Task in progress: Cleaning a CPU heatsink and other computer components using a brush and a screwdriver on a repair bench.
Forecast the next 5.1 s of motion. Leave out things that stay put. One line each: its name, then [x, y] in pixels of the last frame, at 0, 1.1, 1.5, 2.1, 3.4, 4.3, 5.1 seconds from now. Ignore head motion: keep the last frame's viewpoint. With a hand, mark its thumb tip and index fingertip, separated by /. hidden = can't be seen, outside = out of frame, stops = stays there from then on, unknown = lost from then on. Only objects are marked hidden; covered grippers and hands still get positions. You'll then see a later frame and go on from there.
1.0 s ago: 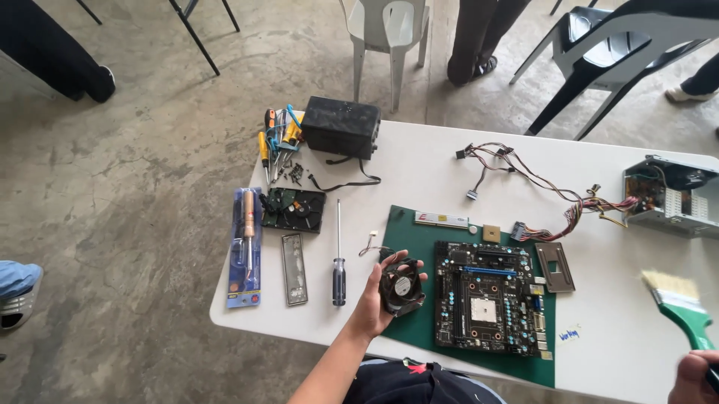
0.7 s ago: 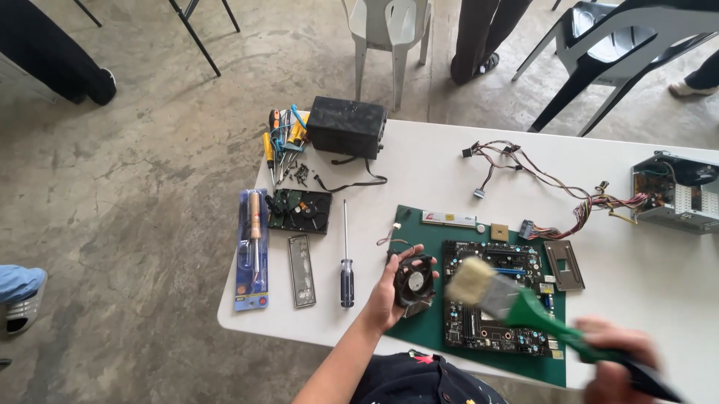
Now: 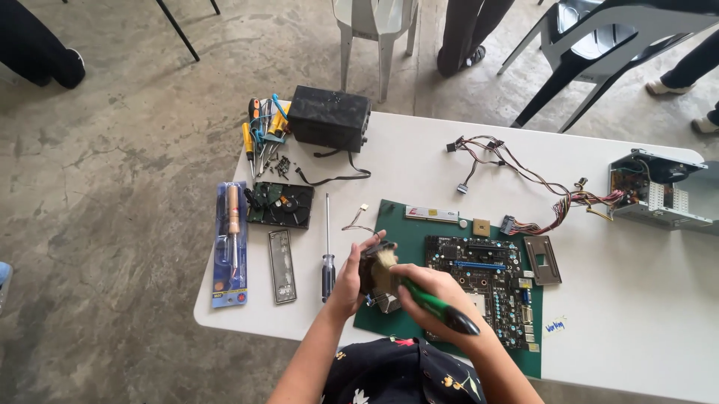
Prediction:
black CPU cooling fan: [375, 270] [368, 270] [374, 268] [373, 274] [379, 276] [380, 281] [376, 286]
green-handled paintbrush: [422, 296] [394, 297] [405, 295] [401, 298] [410, 307] [417, 314] [429, 307]
left hand: [354, 243]/[384, 234] [361, 256]/[372, 249] [369, 253]/[377, 242] [370, 259]/[379, 251] [377, 259]/[388, 256] [382, 263]/[393, 261] [365, 261]/[386, 261]
right hand: [401, 290]/[390, 276] [374, 292]/[365, 281] [379, 290]/[385, 274] [378, 301]/[382, 290] [389, 305]/[387, 291] [389, 322]/[397, 305] [407, 312]/[408, 300]

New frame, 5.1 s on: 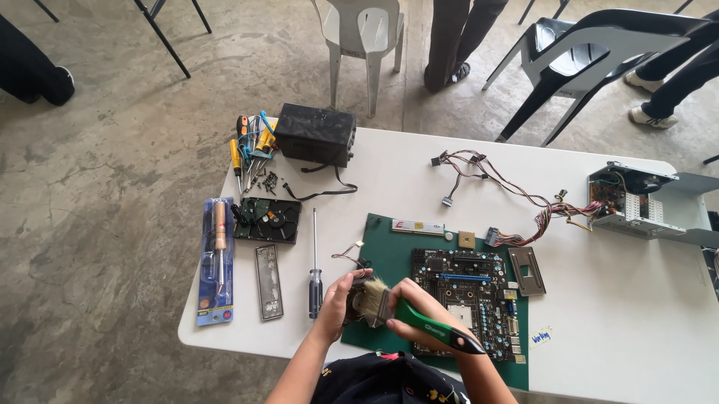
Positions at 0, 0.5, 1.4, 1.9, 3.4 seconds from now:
black CPU cooling fan: [362, 297] [363, 295] [352, 279] [347, 282] [344, 283]
green-handled paintbrush: [413, 318] [403, 327] [428, 306] [394, 313] [394, 305]
left hand: [350, 273]/[371, 272] [355, 272]/[374, 270] [327, 266]/[345, 250] [336, 269]/[343, 252] [340, 275]/[344, 259]
right hand: [391, 323]/[392, 311] [384, 333]/[379, 321] [394, 302]/[397, 293] [370, 311]/[376, 298] [369, 305]/[379, 295]

